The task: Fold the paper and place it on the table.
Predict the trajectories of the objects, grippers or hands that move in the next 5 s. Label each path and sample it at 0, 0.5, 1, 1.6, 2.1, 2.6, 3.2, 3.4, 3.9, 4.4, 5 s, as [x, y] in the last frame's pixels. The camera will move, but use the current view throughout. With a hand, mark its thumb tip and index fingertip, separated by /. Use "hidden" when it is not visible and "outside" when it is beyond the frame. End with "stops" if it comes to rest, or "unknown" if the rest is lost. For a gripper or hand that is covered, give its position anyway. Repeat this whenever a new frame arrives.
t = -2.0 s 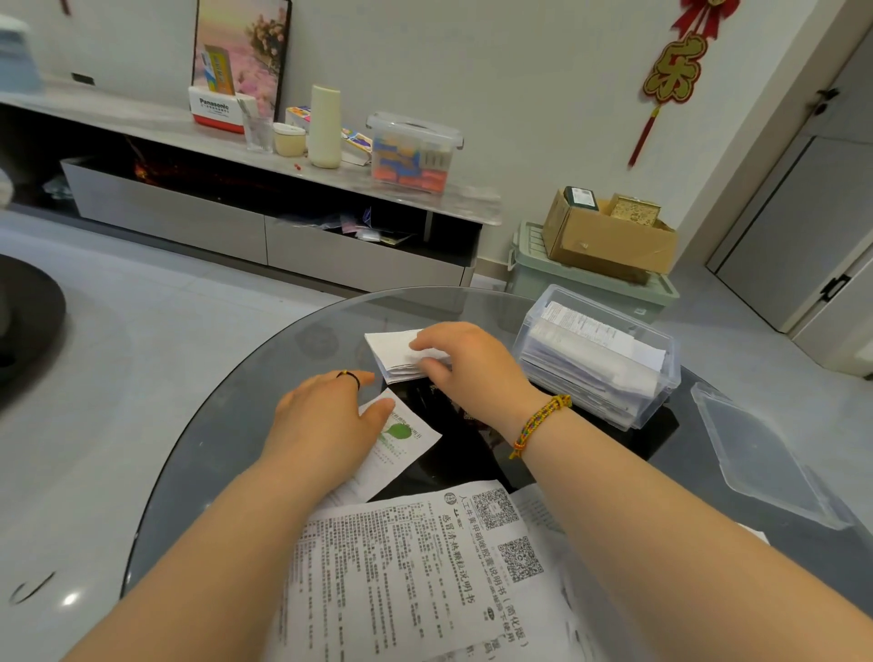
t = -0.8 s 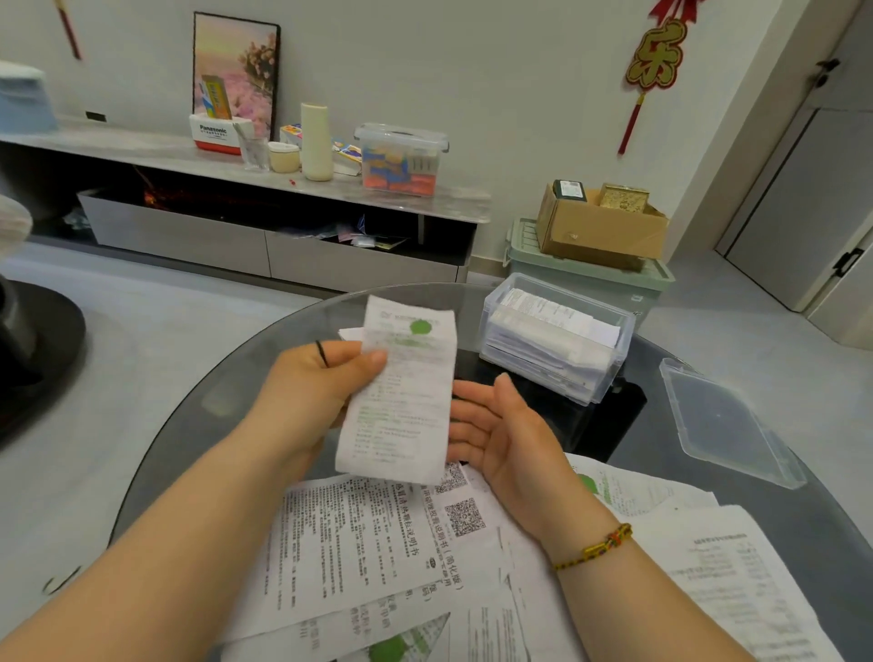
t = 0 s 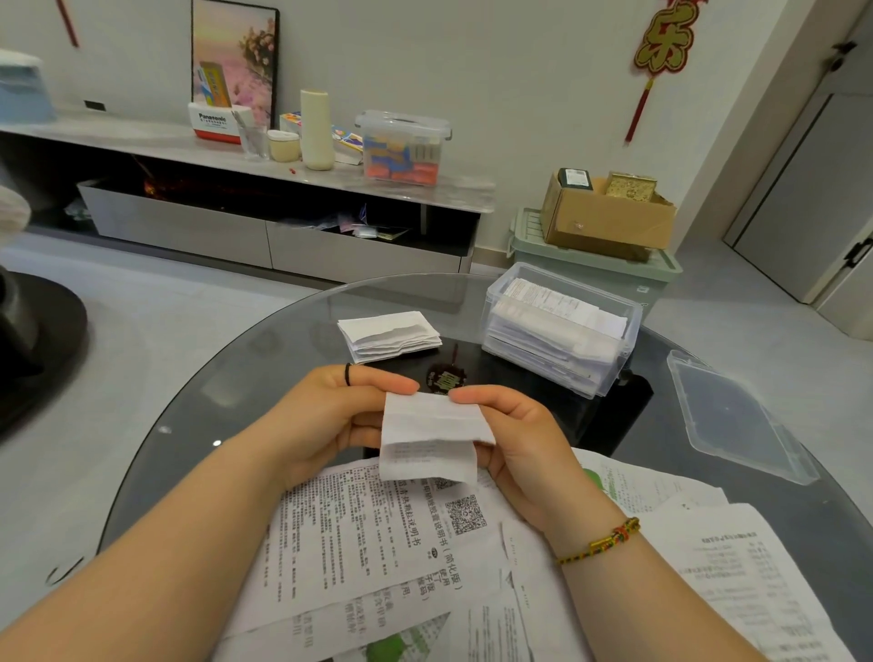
small leaflet with green leaf logo: [431, 437] [426, 438] [301, 405] [280, 403] stops
medium leaflet with black Chinese title: [355, 535] [355, 535] [355, 535] [355, 527] [358, 516] [365, 431] [430, 425] [432, 448] [429, 469] [450, 397] [447, 403]
left hand: [401, 401]/[420, 396] [416, 414]/[422, 390] [277, 391]/[290, 366] [357, 463]/[351, 408] [359, 493]/[360, 421] [342, 416]/[343, 413] [381, 427]/[398, 430] [370, 424]/[397, 422] [389, 438]/[391, 417] [367, 394]/[379, 390] [514, 602]/[568, 563]
right hand: [448, 408]/[447, 402] [462, 404]/[445, 399] [418, 431]/[409, 437] [427, 426]/[416, 441] [428, 421]/[419, 443] [443, 394]/[443, 387] [447, 421]/[432, 406] [448, 422]/[434, 409] [454, 407]/[438, 387] [468, 399]/[458, 394] [471, 405]/[464, 400]

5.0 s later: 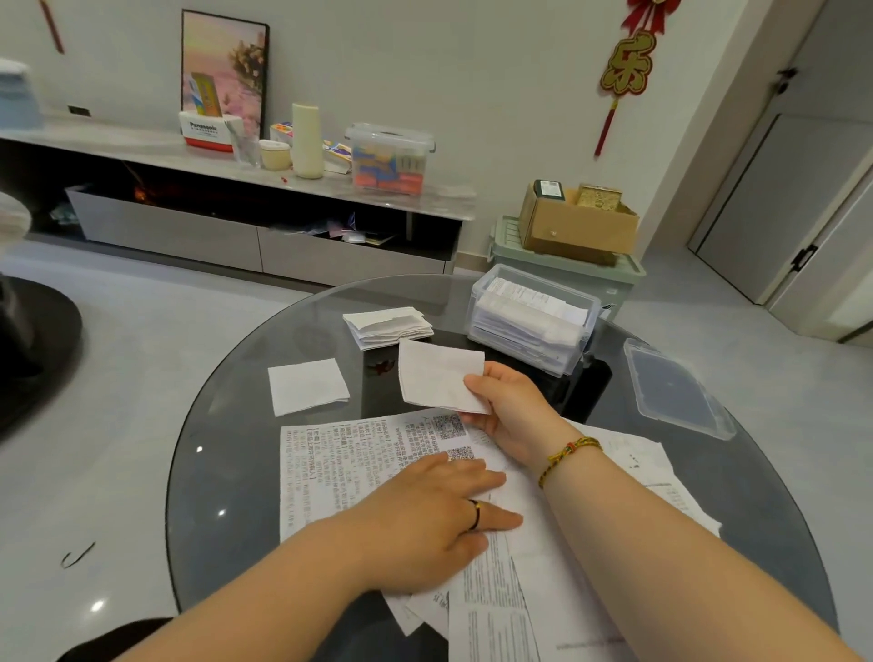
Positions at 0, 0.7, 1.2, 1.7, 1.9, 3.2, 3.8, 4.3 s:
medium leaflet with black Chinese title: [441, 375] [403, 288] [381, 322] [376, 316] [385, 313] stops
large leaflet with barcodes and diagrams: [566, 587] [566, 587] hidden hidden hidden [634, 641] [620, 638] [536, 549]
left hand: [496, 515]/[536, 489] [365, 375]/[377, 346] [371, 381]/[380, 347] [382, 376]/[383, 345] [394, 381]/[388, 348] [447, 465]/[454, 426] [451, 460]/[455, 421] [484, 473]/[490, 484]
right hand: [460, 377]/[455, 372] [438, 287]/[417, 284] [404, 314]/[405, 294] [397, 296]/[407, 278] [402, 289]/[407, 277] [551, 468]/[550, 480] [532, 499]/[548, 494] [521, 367]/[539, 369]

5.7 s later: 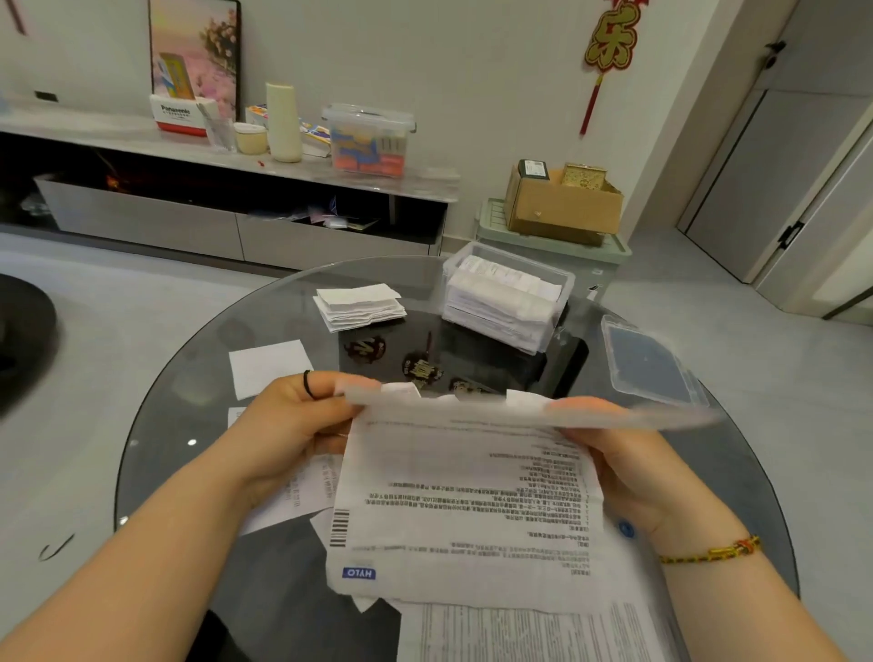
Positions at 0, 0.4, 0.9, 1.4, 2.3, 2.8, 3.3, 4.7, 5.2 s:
large leaflet with barcodes and diagrams: [471, 491] [480, 473] [458, 421] [461, 480] [465, 431] [488, 468] [462, 446] [482, 467] [456, 464]
left hand: [369, 404]/[394, 405] [381, 396]/[411, 412] [377, 395]/[389, 380] [405, 405]/[423, 442] [405, 416]/[429, 419] [404, 446]/[426, 436] [404, 409]/[391, 397] [429, 463]/[457, 447] [435, 439]/[427, 437]
right hand: [539, 422]/[528, 410] [549, 407]/[549, 376] [540, 396]/[503, 405] [535, 456]/[529, 461] [509, 441]/[486, 427] [525, 427]/[526, 425] [554, 407]/[490, 406] [493, 452]/[495, 449] [503, 421]/[485, 408]

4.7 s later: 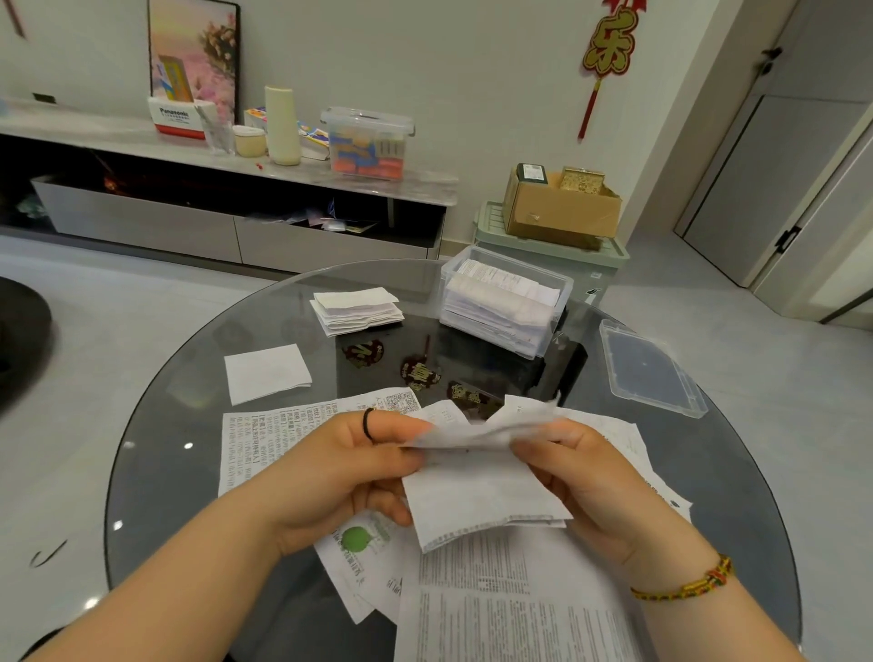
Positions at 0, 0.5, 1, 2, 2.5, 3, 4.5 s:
large leaflet with barcodes and diagrams: [480, 475] [453, 472] [482, 416] [350, 296] [343, 310] [357, 322] [377, 311]
stack of folded white leaflets: [357, 314] [357, 314] [357, 314] [357, 314] [357, 314] [363, 327] [377, 315]
left hand: [426, 472]/[455, 455] [432, 446]/[424, 445] [372, 380]/[385, 373] [330, 379]/[315, 337] [332, 381]/[318, 338] [333, 382]/[318, 338] [350, 306]/[356, 289]
right hand: [491, 459]/[494, 457] [501, 428]/[483, 415] [517, 420]/[505, 394] [384, 290]/[360, 272] [348, 312]/[353, 307] [342, 329]/[349, 299] [389, 289]/[389, 277]

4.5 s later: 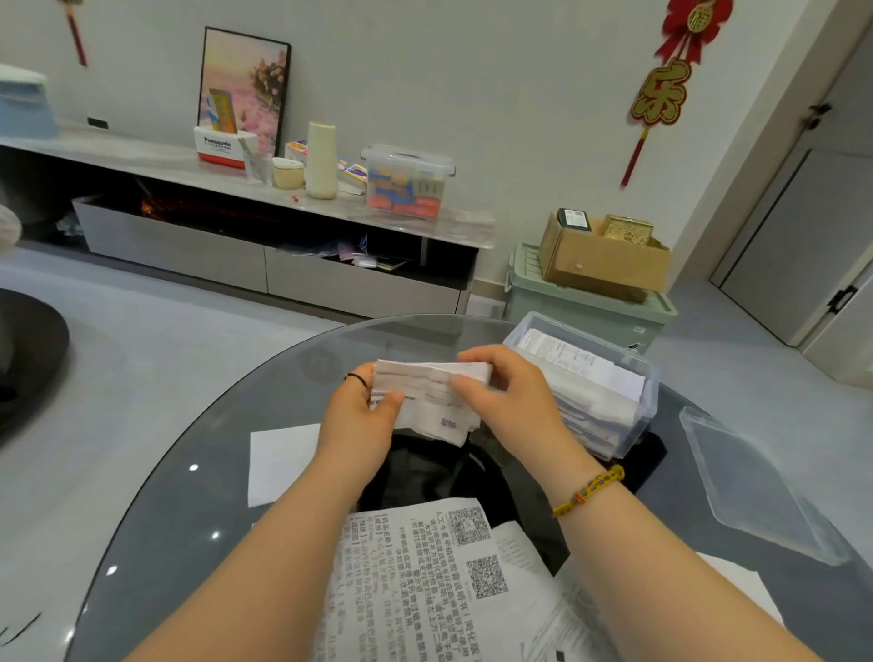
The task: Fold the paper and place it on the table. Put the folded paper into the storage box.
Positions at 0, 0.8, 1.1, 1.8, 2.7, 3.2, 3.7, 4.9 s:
large leaflet with barcodes and diagrams: [430, 396] [434, 400] [463, 409] [611, 318] [543, 345] [538, 359] [553, 352] [575, 360]
stack of folded white leaflets: [430, 401] [434, 402] [463, 410] [611, 320] [542, 349] [541, 363] [553, 357] [575, 365]
left hand: [397, 386]/[406, 367] [402, 388]/[406, 368] [433, 394]/[440, 375] [478, 442]/[477, 397] [478, 441]/[479, 397] [478, 441]/[478, 398] [476, 441]/[479, 399] [531, 500]/[511, 482]
right hand: [446, 371]/[449, 357] [439, 382]/[452, 358] [463, 379]/[455, 372] [632, 290]/[620, 298] [556, 348]/[545, 319] [548, 355]/[543, 343] [565, 331]/[555, 319] outside/[643, 577]

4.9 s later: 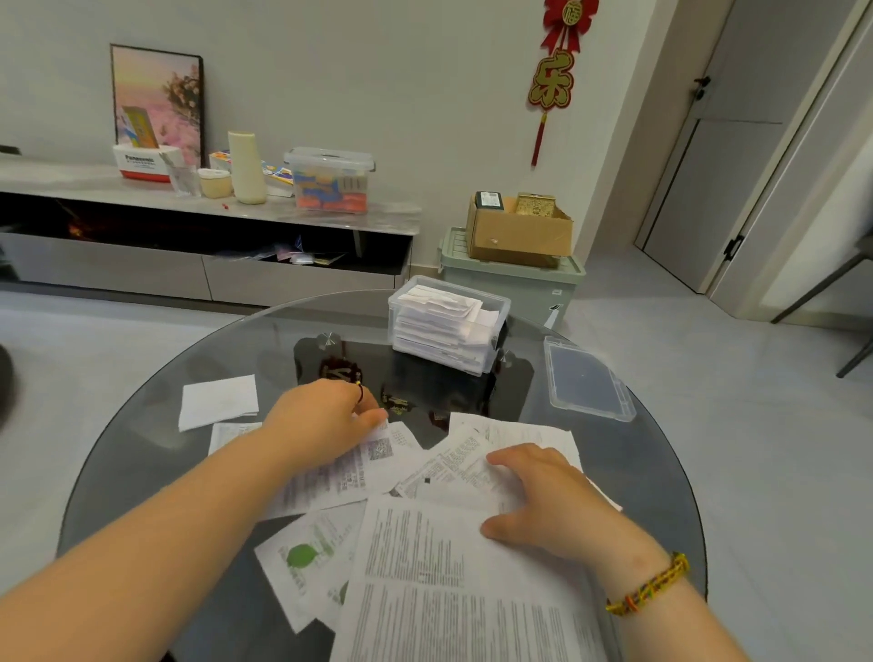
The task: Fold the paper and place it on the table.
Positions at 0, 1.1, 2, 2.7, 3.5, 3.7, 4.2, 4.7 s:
leaflet with round blue logo: [464, 587] [460, 461] [420, 439] [425, 466] [412, 438] [402, 470] [418, 446] [419, 463]
left hand: [391, 395]/[387, 392] [399, 411]/[391, 427] [363, 428]/[386, 428] [361, 416]/[382, 431] [366, 420]/[375, 426] [366, 423]/[383, 425] [371, 440]/[383, 435] [377, 435]/[391, 430]
right hand: [469, 511]/[473, 436] [567, 400]/[581, 369] [440, 436]/[422, 420] [447, 431]/[438, 421] [442, 448]/[429, 437] [438, 454]/[420, 444] [429, 441]/[413, 435] [443, 433]/[432, 439]

